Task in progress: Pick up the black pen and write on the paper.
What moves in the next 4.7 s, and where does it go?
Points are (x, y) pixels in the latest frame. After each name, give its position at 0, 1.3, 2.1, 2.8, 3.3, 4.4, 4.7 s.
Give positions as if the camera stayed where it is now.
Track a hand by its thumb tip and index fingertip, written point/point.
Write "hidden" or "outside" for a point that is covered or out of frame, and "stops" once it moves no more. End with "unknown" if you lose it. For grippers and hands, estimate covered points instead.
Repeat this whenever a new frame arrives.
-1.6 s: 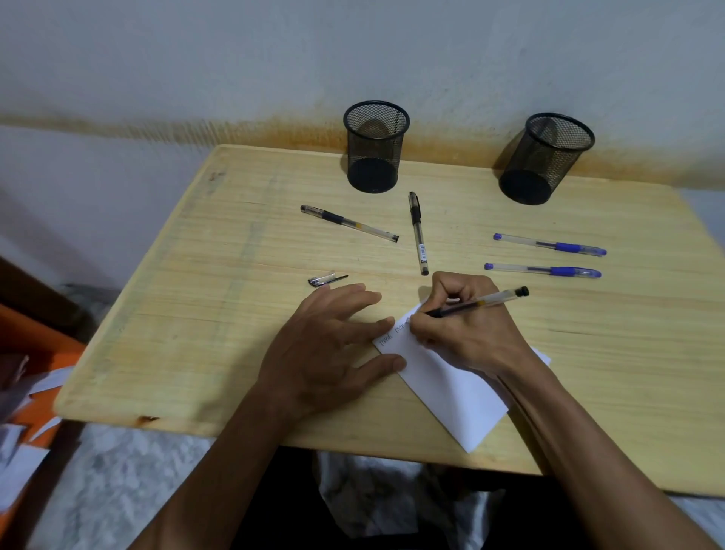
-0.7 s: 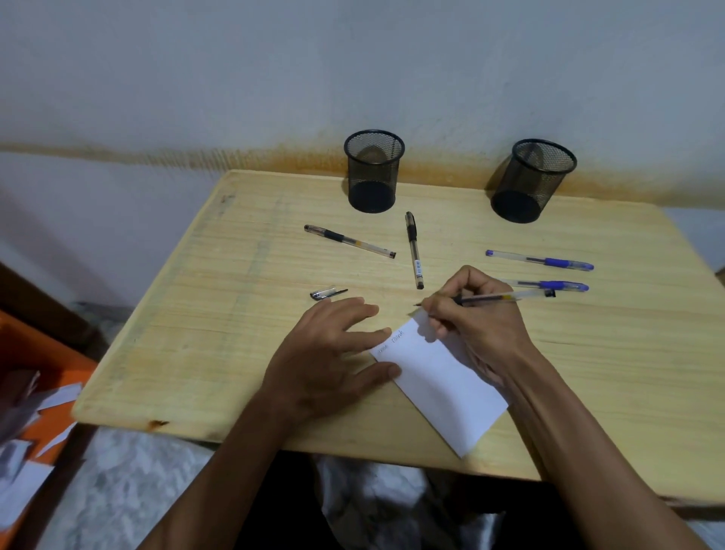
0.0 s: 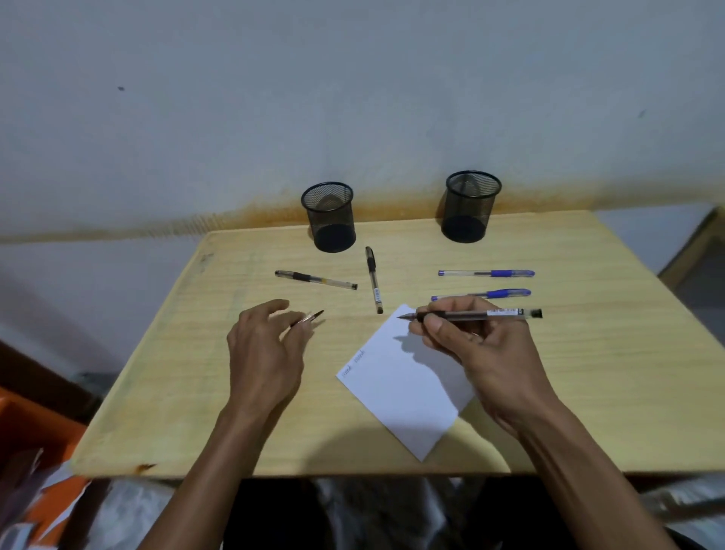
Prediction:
black gel pen: (471, 315) (416, 327) (385, 268) hidden hidden (384, 276) (384, 276)
black pen cap: (306, 320) (355, 320) (380, 241) hidden hidden (383, 252) (383, 252)
black gel pen: (316, 280) (316, 280) (316, 280) (316, 280) (319, 275) (423, 302) (442, 287)
black pen cap: (285, 273) (285, 273) (285, 273) (285, 273) (287, 268) (379, 314) (371, 314)
left hand: (306, 322)/(306, 319) (353, 316)/(358, 321) (302, 321)/(280, 298) (303, 320)/(280, 298) (304, 320)/(280, 298) (372, 319)/(374, 313) (362, 317)/(365, 315)
right hand: (429, 323)/(432, 313) (409, 333)/(413, 317) (389, 268)/(395, 271) (338, 266)/(346, 262) (333, 273)/(341, 276) (428, 294)/(427, 298) (414, 288)/(411, 294)

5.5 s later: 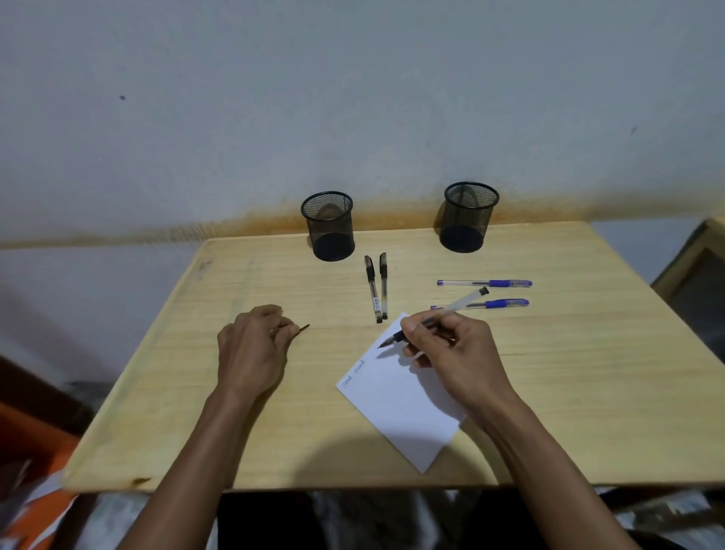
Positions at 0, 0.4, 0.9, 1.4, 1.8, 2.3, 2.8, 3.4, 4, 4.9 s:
black gel pen: (433, 320) (423, 326) (423, 344) (422, 349) (426, 347) (427, 347) (430, 346) (432, 343) (453, 336) (465, 345)
left hand: (291, 324)/(291, 332) (356, 378)/(346, 349) (364, 406)/(361, 378) (363, 406)/(361, 376) (363, 406)/(363, 374) (364, 404)/(363, 371) (365, 405)/(364, 371) (365, 404)/(364, 371) (366, 404)/(365, 370) (290, 336)/(290, 341)
right hand: (407, 322)/(405, 330) (384, 338)/(395, 336) (385, 372)/(387, 364) (382, 369)/(394, 368) (384, 370)/(400, 366) (386, 368)/(399, 363) (389, 368)/(403, 364) (391, 365)/(404, 361) (400, 343)/(408, 343) (425, 347)/(425, 333)

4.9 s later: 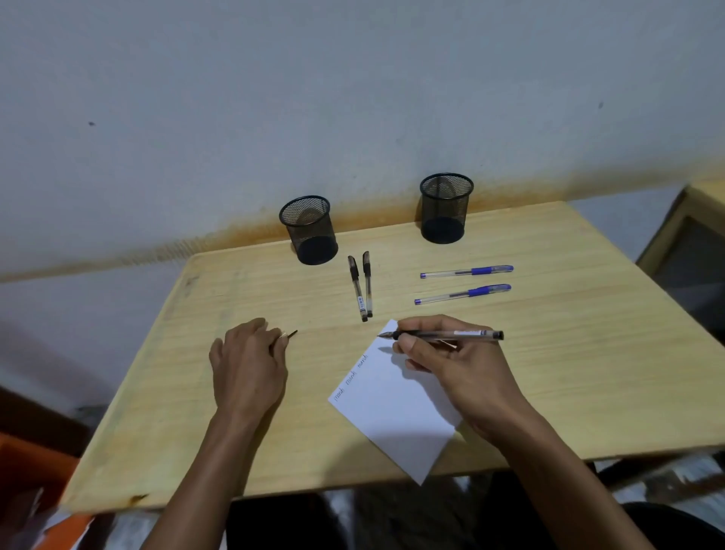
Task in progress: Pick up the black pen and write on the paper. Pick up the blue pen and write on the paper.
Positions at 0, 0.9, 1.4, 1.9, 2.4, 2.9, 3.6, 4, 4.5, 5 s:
black gel pen: (442, 335) (416, 324) (399, 331) (388, 309) (377, 276) (382, 282) stops
black pen cap: (284, 337) (350, 345) (341, 340) (354, 289) (370, 246) (377, 258) stops
blue gel pen: (462, 295) (462, 295) (462, 295) (462, 295) (462, 295) (462, 295) (462, 294) (427, 290) (398, 306) (472, 239)
blue pen cap: (500, 288) (500, 288) (500, 288) (500, 288) (500, 288) (500, 288) (450, 319) (412, 342) (352, 334) (282, 335)
left hand: (277, 342)/(278, 348) (345, 346)/(353, 343) (339, 339)/(344, 338) (341, 315)/(328, 281) (318, 331)/(297, 307) (319, 333)/(297, 308) (321, 334)/(297, 310) (325, 326)/(312, 309) (357, 339)/(361, 334) (281, 346)/(284, 344)
right hand: (403, 341)/(402, 327) (373, 336)/(376, 329) (396, 323)/(400, 315) (370, 304)/(379, 304) (378, 265)/(388, 263) (392, 256)/(404, 263) (453, 287)/(457, 289) (419, 283)/(412, 282) (380, 306)/(379, 308) (449, 237)/(447, 246)

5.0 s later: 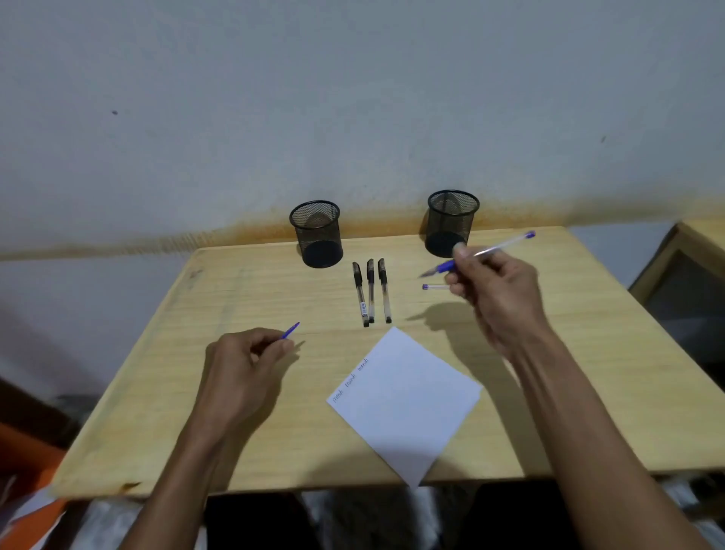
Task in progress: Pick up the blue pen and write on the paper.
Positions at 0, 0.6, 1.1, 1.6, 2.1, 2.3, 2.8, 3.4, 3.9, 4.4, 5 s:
blue gel pen: (478, 255) (436, 312) (424, 340) (420, 335) (421, 334) (422, 332) (426, 331) (427, 332) (434, 324) (475, 330) (476, 315)
blue pen cap: (287, 333) (304, 325) (299, 327) (299, 327) (299, 327) (299, 327) (299, 327) (299, 327) (299, 327) (299, 327) (349, 326)
left hand: (285, 344)/(289, 342) (296, 327)/(293, 322) (360, 385)/(361, 367) (360, 383)/(359, 370) (359, 385)/(360, 370) (359, 385)/(359, 371) (359, 386)/(359, 370) (359, 385)/(360, 369) (360, 383)/(360, 368) (330, 351)/(325, 334) (334, 326)/(345, 328)
right hand: (457, 251)/(455, 259) (412, 310)/(412, 316) (382, 360)/(387, 354) (380, 360)/(391, 355) (383, 359)/(395, 354) (383, 359)/(397, 354) (386, 359)/(400, 353) (386, 358)/(403, 351) (391, 351)/(405, 345) (415, 335)/(425, 328) (436, 314)/(432, 306)

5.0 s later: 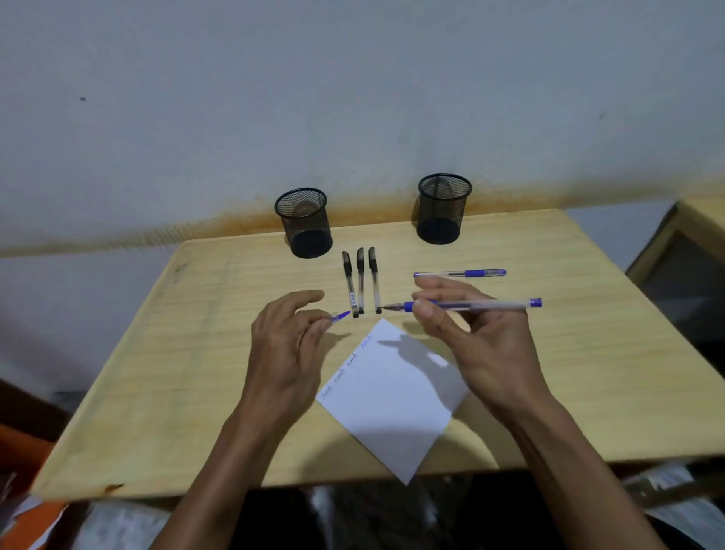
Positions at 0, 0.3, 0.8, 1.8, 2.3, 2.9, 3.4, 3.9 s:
blue gel pen: (462, 305) (452, 309) (440, 311) (408, 306) (397, 275) stops
blue pen cap: (335, 319) (366, 330) (373, 331) (365, 280) (391, 248) (391, 256) stops
blue gel pen: (460, 273) (460, 273) (460, 273) (460, 273) (460, 273) (458, 274) (448, 269) (422, 276)
blue pen cap: (495, 272) (495, 272) (495, 272) (495, 272) (495, 272) hidden hidden (384, 310)
left hand: (319, 320)/(331, 321) (346, 326)/(360, 325) (364, 332)/(374, 325) (348, 304)/(341, 280) (320, 317)/(307, 300) (321, 318)/(307, 302) (321, 317)/(307, 303) (379, 317)/(376, 299)
right hand: (421, 306)/(417, 297) (408, 317)/(408, 313) (397, 323)/(391, 318) (397, 300)/(404, 309) (398, 262)/(403, 276) (452, 261)/(455, 259) (439, 264)/(441, 266) (409, 277)/(403, 281)

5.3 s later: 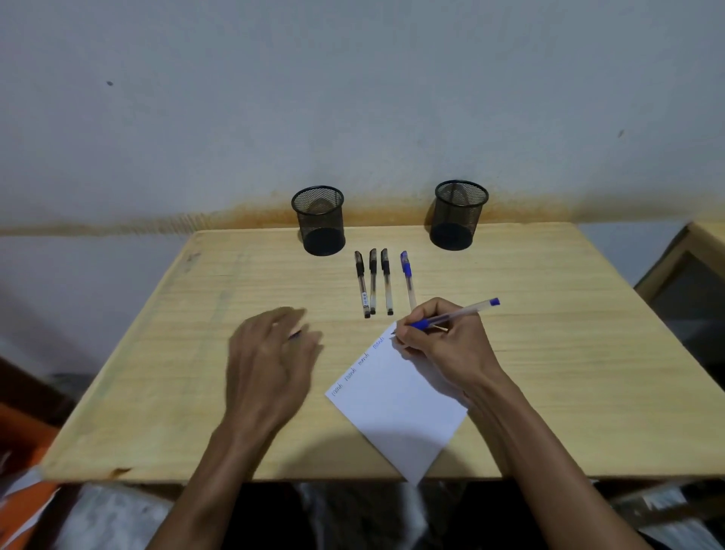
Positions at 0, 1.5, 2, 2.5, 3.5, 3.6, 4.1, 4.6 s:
blue gel pen: (446, 318) (428, 311) (428, 311) (431, 311) (460, 303) (458, 309) (468, 309) (461, 319)
blue pen cap: (294, 332) (294, 332) (294, 332) (294, 332) (294, 332) (294, 332) (315, 333) (372, 332)
left hand: (314, 339)/(302, 318) (372, 377)/(374, 355) (372, 376)/(374, 354) (374, 376)/(374, 355) (336, 350)/(330, 323) (302, 344)/(295, 324) (311, 335)/(314, 334) (365, 331)/(372, 331)
right hand: (400, 336)/(408, 330) (396, 340)/(409, 335) (397, 338)/(410, 332) (400, 336)/(412, 333) (408, 311)/(418, 305) (407, 317)/(412, 306) (424, 305)/(425, 299) (413, 319)/(412, 314)

